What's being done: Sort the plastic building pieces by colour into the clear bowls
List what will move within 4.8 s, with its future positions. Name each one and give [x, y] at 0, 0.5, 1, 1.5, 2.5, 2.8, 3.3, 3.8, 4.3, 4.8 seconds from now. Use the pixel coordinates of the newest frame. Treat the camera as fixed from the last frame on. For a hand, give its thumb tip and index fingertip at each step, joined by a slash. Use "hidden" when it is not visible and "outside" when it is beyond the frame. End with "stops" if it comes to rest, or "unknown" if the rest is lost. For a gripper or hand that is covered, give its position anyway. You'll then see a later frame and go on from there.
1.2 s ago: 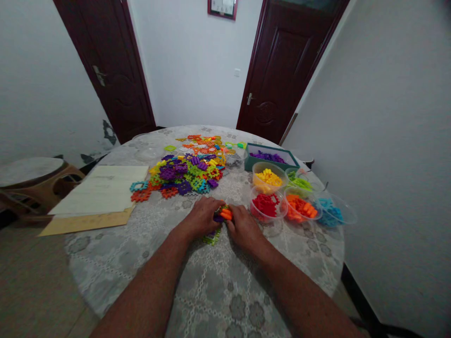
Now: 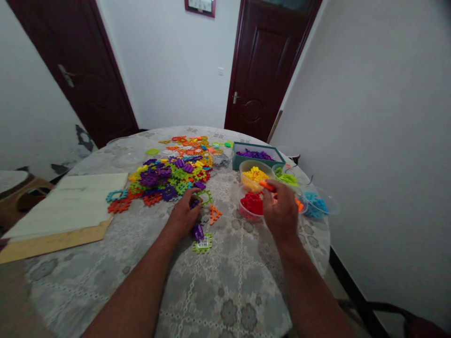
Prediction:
orange triangle piece: [214, 215] [214, 215] [213, 217] [234, 195] [301, 201] stops
purple ridged piece: [198, 231] [198, 231] [198, 231] [198, 231] [198, 231] [198, 231] [198, 239] [199, 231] [200, 222] [200, 214]
grey frame piece: hidden [201, 224] [201, 224] [201, 224] [201, 224] [201, 224] [203, 227] [205, 230] [209, 227] [212, 198]
green frame piece: [205, 198] [200, 197] [195, 196] [198, 196] [197, 196] [198, 196] [197, 196] [197, 196] [200, 199] [202, 201]
left hand: [201, 204]/[202, 192] [195, 198]/[189, 189] [196, 197]/[191, 190] [199, 197]/[193, 191] [198, 198]/[193, 192] [198, 199]/[194, 191] [195, 197]/[192, 190] [196, 197]/[193, 191] [202, 199]/[198, 194] [200, 195]/[209, 201]
right hand: [267, 191]/[265, 184] [247, 202]/[237, 193] [212, 226]/[214, 221] [233, 208]/[235, 198] [243, 224]/[244, 225] [249, 207]/[248, 210] [190, 259]/[188, 227] [203, 234]/[200, 224] [208, 227]/[206, 227] [203, 198]/[202, 195]

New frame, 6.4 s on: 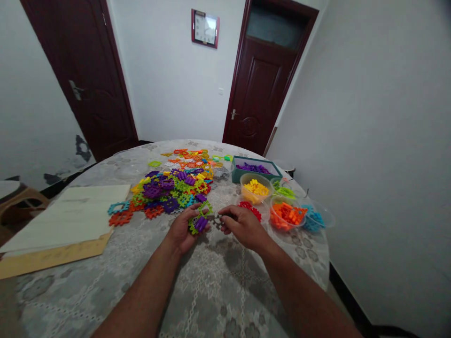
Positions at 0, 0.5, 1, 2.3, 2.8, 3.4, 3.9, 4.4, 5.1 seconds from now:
green square piece with white window: [197, 224] [198, 228] [198, 227] [206, 215] [210, 218] [210, 217] [223, 217] [252, 206] [293, 183]
purple ridged piece: [201, 224] [201, 226] [203, 226] [213, 219] [220, 223] hidden hidden hidden hidden
grey frame piece: [220, 223] [227, 165] hidden hidden hidden hidden hidden hidden hidden
dark purple gear piece: hidden hidden hidden [201, 211] [207, 211] [204, 210] [209, 218] [209, 218] [213, 219]
left hand: [202, 214]/[200, 204] [203, 215]/[201, 206] [203, 216]/[204, 203] [206, 218]/[210, 205] [208, 219]/[212, 209] [206, 215]/[214, 209] [212, 217]/[217, 211] [212, 217]/[216, 211] [216, 218]/[217, 214]
right hand: [223, 219]/[217, 218] [232, 166]/[228, 162] [211, 211]/[208, 205] [222, 226]/[217, 213] [222, 231]/[214, 223] [227, 201]/[224, 186] [224, 224]/[220, 204] [254, 214]/[255, 199] [293, 185]/[296, 178]

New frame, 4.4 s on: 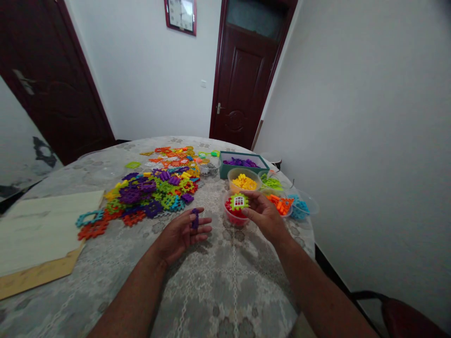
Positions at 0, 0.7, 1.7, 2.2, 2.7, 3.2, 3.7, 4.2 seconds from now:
green square piece with white window: [239, 202] [279, 176] [272, 184] stops
dark purple gear piece: [195, 219] [200, 219] [207, 234] [247, 158] hidden hidden hidden hidden
orange gear piece: [93, 230] [93, 230] [93, 230] [93, 230] [93, 230] [120, 234] [149, 239] [181, 245]
left hand: [199, 218]/[202, 210] [202, 218]/[204, 214] [205, 229]/[213, 212] [191, 215]/[194, 208] [130, 206]/[124, 199] [122, 204]/[110, 205] [155, 218]/[155, 213] [173, 227]/[181, 217]
right hand: [242, 211]/[242, 195] [279, 177]/[281, 170] [212, 247]/[204, 229] [241, 156]/[244, 149] [183, 238]/[176, 230] [187, 236]/[178, 230] [189, 233]/[180, 227] [193, 226]/[187, 221]

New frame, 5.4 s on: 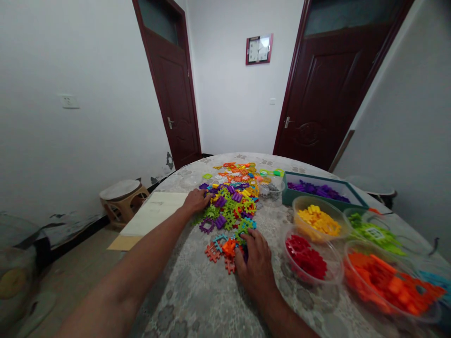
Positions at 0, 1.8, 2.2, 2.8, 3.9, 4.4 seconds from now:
yellow gear piece: hidden hidden hidden hidden [219, 255] [216, 281]
left hand: [212, 194]/[208, 194] [231, 226]/[223, 218] [238, 227]/[227, 220] [241, 224]/[231, 219] [229, 212]/[228, 216] [247, 246]/[250, 244]
right hand: [241, 249]/[241, 236] [240, 248]/[241, 232] [239, 248]/[242, 231] [241, 251]/[239, 233] [247, 245]/[245, 232] [249, 250]/[246, 228]

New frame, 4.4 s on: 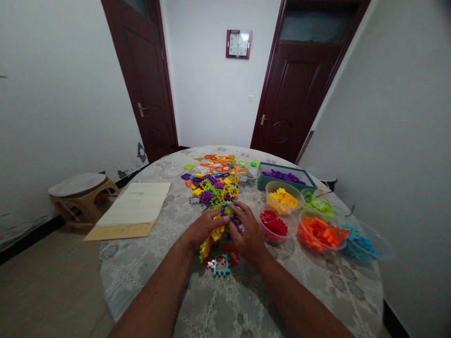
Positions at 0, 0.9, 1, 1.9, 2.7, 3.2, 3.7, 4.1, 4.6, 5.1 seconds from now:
purple frame piece: [236, 222] [256, 197] [269, 175] hidden hidden hidden hidden hidden hidden hidden
green toothed piece: hidden [226, 206] [228, 208] [240, 220] [315, 198] hidden hidden hidden hidden hidden
green toothed piece: hidden hidden hidden hidden [235, 219] [240, 221] [303, 196] [306, 194] hidden hidden
yellow ridged piece: [214, 215] [221, 220] [222, 221] [229, 231] [225, 225] [227, 227] [224, 222] [223, 218] [227, 220] [231, 221]
yellow ridged piece: [217, 233] [219, 228] [219, 229] [225, 238] [222, 232] [224, 235] [222, 231] [220, 228] [224, 230] [226, 234]
yellow gear piece: [205, 248] [211, 243] [211, 243] [215, 249] [213, 246] [215, 247] [214, 244] [213, 242] [216, 244] [215, 248]
left hand: [230, 217]/[232, 218] [228, 207]/[226, 214] unknown
right hand: [232, 222]/[229, 205] [257, 202]/[253, 195] [269, 182]/[267, 175] [248, 220]/[243, 219] [321, 194]/[315, 191] [241, 229]/[240, 213] [298, 199]/[300, 191] [311, 193]/[308, 188] [234, 229]/[228, 215] [237, 224]/[228, 216]

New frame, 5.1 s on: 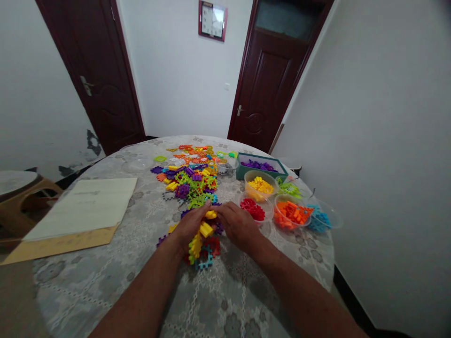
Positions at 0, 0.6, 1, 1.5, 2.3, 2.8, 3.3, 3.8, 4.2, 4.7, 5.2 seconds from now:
yellow ridged piece: [211, 215] [254, 184] hidden hidden hidden hidden hidden hidden hidden hidden hidden
yellow ridged piece: [206, 229] [200, 223] [199, 223] [248, 180] hidden hidden hidden hidden hidden hidden hidden
yellow gear piece: [195, 245] [194, 239] [195, 239] [194, 236] [197, 223] [214, 214] [254, 182] hidden hidden hidden hidden
green gear piece: hidden hidden hidden [195, 248] [203, 229] [207, 217] [205, 213] [203, 212] [213, 213] [285, 181] hidden
left hand: [214, 202]/[216, 219] [200, 196]/[210, 204] [201, 197]/[212, 204] [196, 197]/[208, 202] [188, 196]/[202, 200] [209, 201]/[213, 200] [203, 198]/[208, 200] [193, 194]/[207, 198] [199, 194]/[213, 200] [187, 192]/[201, 197] [176, 188]/[184, 191]
right hand: [217, 217]/[208, 210] [257, 179]/[253, 176] [202, 232]/[195, 223] [250, 185]/[247, 180] [206, 230]/[199, 224] [224, 219]/[220, 216] [260, 172]/[257, 171] [232, 204]/[227, 200] [226, 213]/[219, 211] [291, 177]/[286, 176] [222, 236]/[215, 230]

